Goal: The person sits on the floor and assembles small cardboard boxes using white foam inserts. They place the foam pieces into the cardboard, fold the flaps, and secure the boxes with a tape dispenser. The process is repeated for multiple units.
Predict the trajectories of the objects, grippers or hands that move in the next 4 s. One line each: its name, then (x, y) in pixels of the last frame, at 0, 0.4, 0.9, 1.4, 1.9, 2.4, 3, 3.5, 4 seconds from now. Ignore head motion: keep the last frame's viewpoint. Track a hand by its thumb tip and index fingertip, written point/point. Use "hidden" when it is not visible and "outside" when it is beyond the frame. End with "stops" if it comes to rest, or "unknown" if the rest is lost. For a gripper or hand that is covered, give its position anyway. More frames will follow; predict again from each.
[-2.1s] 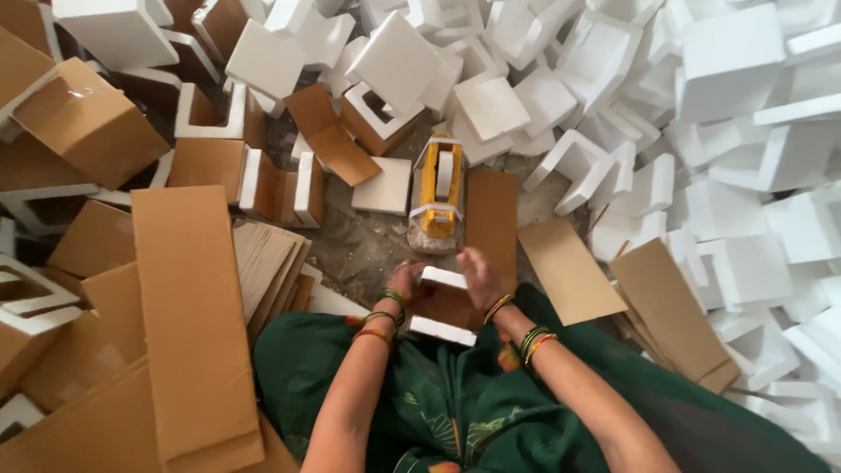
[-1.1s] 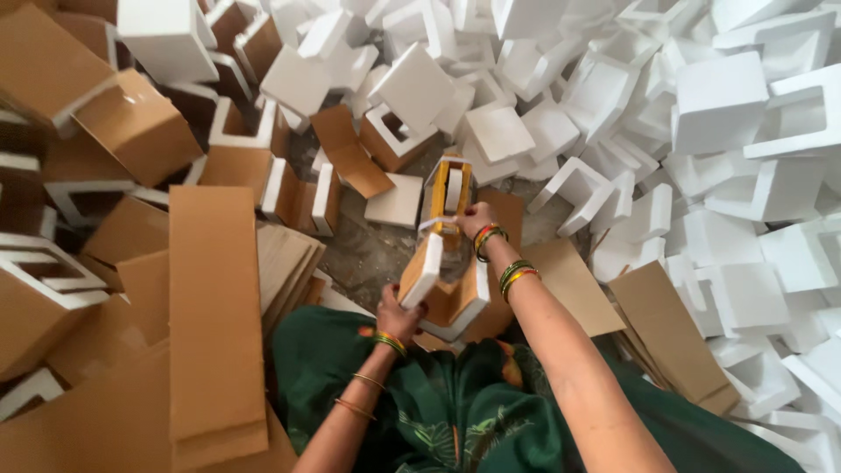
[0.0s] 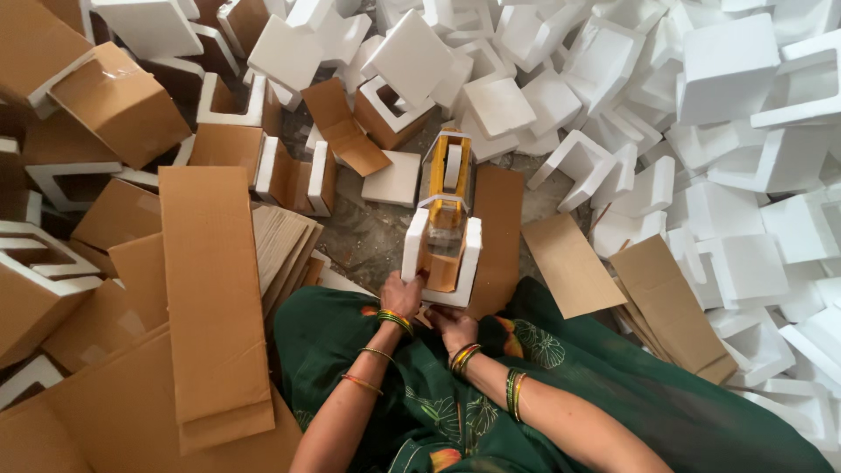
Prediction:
cardboard-covered U-shaped foam insert: (442, 260) (439, 258) (446, 265) (433, 284) (442, 282) (459, 307) (448, 284) hidden hidden
short cardboard sheet: (573, 265) (573, 265) (573, 265) (573, 265) (573, 265) (573, 265) (573, 265) (574, 261) (503, 278)
left hand: (424, 272)/(413, 280) (424, 277)/(418, 274) (424, 290)/(403, 268) (415, 308)/(401, 296) (421, 309)/(401, 278) (427, 308)/(459, 311) (403, 286)/(413, 255) (217, 161)/(197, 145) (451, 280)/(435, 247)
right hand: (429, 312)/(431, 308) (438, 297)/(441, 292) (491, 245)/(473, 249) (443, 230)/(438, 236) (452, 224)/(446, 233) (486, 275)/(470, 253) (496, 234)/(495, 231) (518, 264)/(523, 247) (507, 267)/(499, 258)

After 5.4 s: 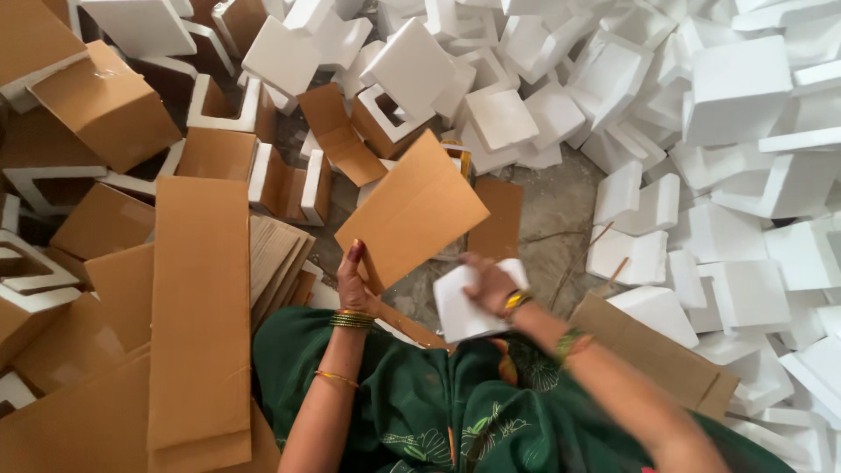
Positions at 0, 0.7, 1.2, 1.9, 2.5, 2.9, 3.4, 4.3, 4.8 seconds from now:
short cardboard sheet: (411, 212) (442, 286) (462, 285) (444, 295) (447, 294) (445, 294) (444, 294) (446, 293) (435, 287)
white U-shaped foam insert: (478, 300) (468, 316) (466, 299) (441, 299) (444, 301) (444, 300) (443, 301) (447, 303) (436, 296)
left hand: (355, 245)/(364, 237) (405, 297)/(403, 295) (438, 312)/(440, 322) (414, 285)/(403, 275) (427, 282)/(426, 277) (429, 291)/(427, 284) (428, 288)/(432, 285) (434, 288)/(428, 267) (416, 279)/(406, 262)
right hand: (468, 288)/(466, 259) (505, 303)/(497, 264) (455, 331)/(452, 293) (463, 327)/(435, 303) (468, 305)/(472, 299) (451, 293)/(465, 288) (451, 298)/(460, 301) (455, 295)/(485, 273) (446, 282)/(456, 275)

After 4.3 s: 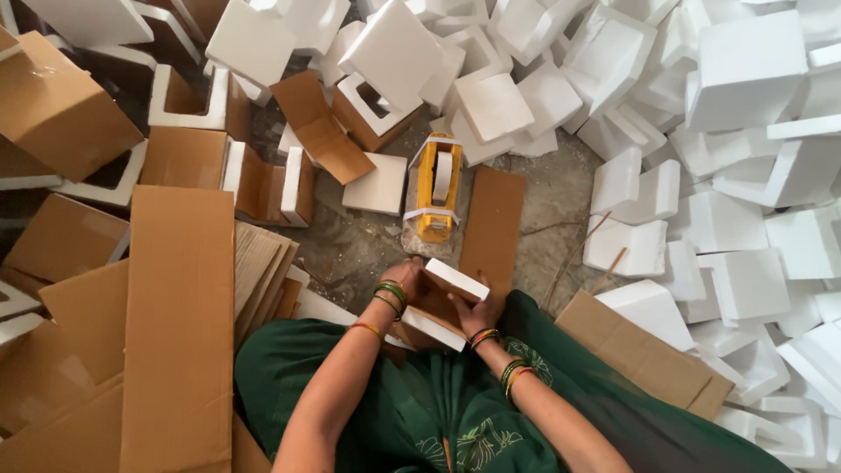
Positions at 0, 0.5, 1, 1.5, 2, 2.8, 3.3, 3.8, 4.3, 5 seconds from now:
short cardboard sheet: (440, 300) (428, 296) (433, 293) (449, 302) (605, 258) (496, 272) (464, 278) (460, 364) (441, 305) (418, 284)
white U-shaped foam insert: (442, 304) (429, 297) (433, 293) (445, 302) (579, 268) (480, 288) (461, 281) (464, 359) (443, 309) (417, 285)
long brown cardboard strip: (491, 240) (491, 240) (491, 240) (491, 240) (489, 246) (433, 303) (488, 279) (455, 293) (414, 344) (407, 326)
left hand: (427, 287)/(420, 264) (409, 278)/(398, 261) (414, 274)/(402, 257) (410, 281)/(411, 265) (480, 302)/(483, 285) (407, 326)/(409, 312) (440, 331)/(439, 314) (442, 278)/(450, 287) (427, 269)/(434, 266) (406, 242)/(410, 245)
right hand: (449, 294)/(479, 270) (439, 280)/(449, 272) (422, 322)/(446, 301) (447, 339)/(437, 323) (563, 297)/(578, 277) (451, 297)/(465, 286) (424, 291)/(437, 303) (460, 418)/(450, 368) (449, 345)/(438, 326) (437, 280)/(457, 256)

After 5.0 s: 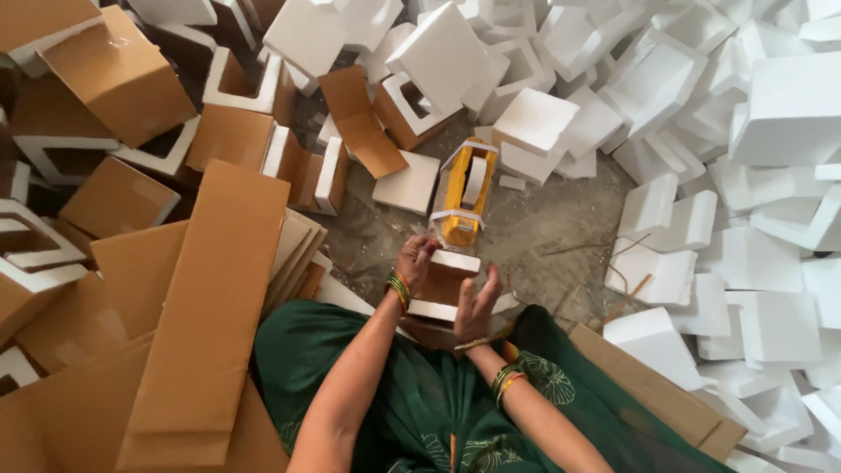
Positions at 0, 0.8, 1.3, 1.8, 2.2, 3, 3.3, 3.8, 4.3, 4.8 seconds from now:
long brown cardboard strip: (434, 326) (433, 335) (430, 329) (433, 337) (431, 338) (432, 337) (430, 338) (432, 333) (430, 333) (440, 346)
left hand: (434, 243)/(437, 247) (451, 260)/(440, 251) (443, 254)/(432, 248) (450, 270)/(434, 252) (453, 272)/(436, 255) (452, 271)/(435, 255) (451, 268)/(433, 253) (451, 266)/(435, 250) (450, 268)/(434, 253) (458, 276)/(444, 258)
right hand: (462, 286)/(484, 263) (476, 235)/(481, 226) (460, 285)/(461, 282) (471, 280)/(473, 275) (471, 250)/(469, 248) (469, 268)/(472, 258) (468, 283)/(480, 269) (463, 273)/(481, 254) (473, 252)/(472, 247) (466, 273)/(466, 266)

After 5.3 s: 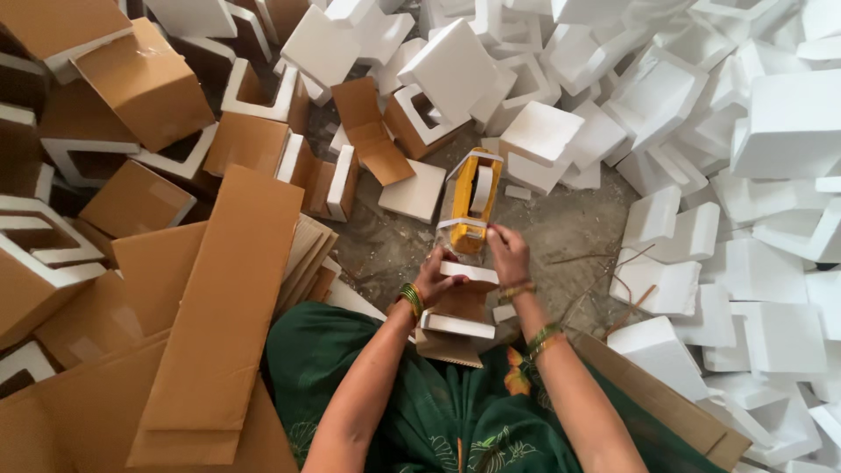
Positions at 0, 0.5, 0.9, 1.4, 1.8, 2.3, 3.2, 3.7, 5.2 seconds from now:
short cardboard sheet: (463, 302) (465, 298) (459, 304) (461, 313) (459, 304) (456, 307) (463, 321) stops
white U-shaped foam insert: (461, 301) (463, 298) (462, 306) (465, 312) (465, 306) (461, 307) (460, 320) stops
left hand: (466, 279)/(452, 258) (462, 279)/(455, 259) (455, 282)/(463, 265) (455, 296)/(462, 268) (452, 289)/(458, 265) (450, 285)/(453, 263) (456, 298)/(463, 275) (451, 298)/(456, 278) (453, 293)/(447, 268)
right hand: (492, 235)/(492, 231) (455, 314)/(450, 310) (452, 312)/(448, 306) (458, 309)/(460, 304) (453, 307)/(455, 305) (465, 288)/(469, 286) (461, 269)/(471, 270) (474, 221)/(473, 222) (455, 271)/(462, 271)

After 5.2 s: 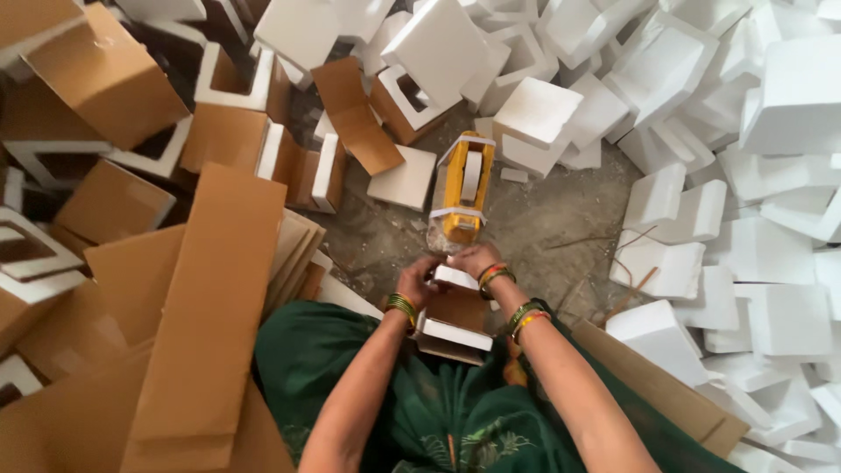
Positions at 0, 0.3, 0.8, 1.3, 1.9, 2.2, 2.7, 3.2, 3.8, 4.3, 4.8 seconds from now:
short cardboard sheet: (459, 307) (460, 310) (468, 300) (501, 288) (493, 282) (467, 337) (476, 322) (441, 298) (450, 301) stops
white U-shaped foam insert: (456, 309) (458, 311) (468, 300) (472, 282) (470, 298) (477, 343) (476, 314) (442, 299) (450, 301) stops
long brown cardboard strip: (451, 349) (450, 351) (464, 346) (452, 271) (442, 306) (479, 258) (444, 326) (445, 344) (441, 341) (447, 344) (448, 342)
left hand: (449, 285)/(442, 261) (454, 291)/(455, 267) (447, 286)/(445, 262) (429, 294)/(416, 284) (444, 334)/(426, 282) (401, 285)/(449, 286) (453, 304)/(453, 283) (437, 261)/(444, 252) (450, 281)/(459, 261) (448, 280)/(457, 261) (456, 287)/(449, 255)
right hand: (451, 263)/(458, 262) (455, 255)/(464, 259) (515, 292)/(501, 303) (495, 304)/(496, 286) (498, 307)/(505, 277) (514, 334)/(497, 294) (489, 290)/(504, 251) (467, 281)/(467, 263) (467, 211)/(469, 215) (466, 306)/(465, 300) (465, 290)/(470, 284)

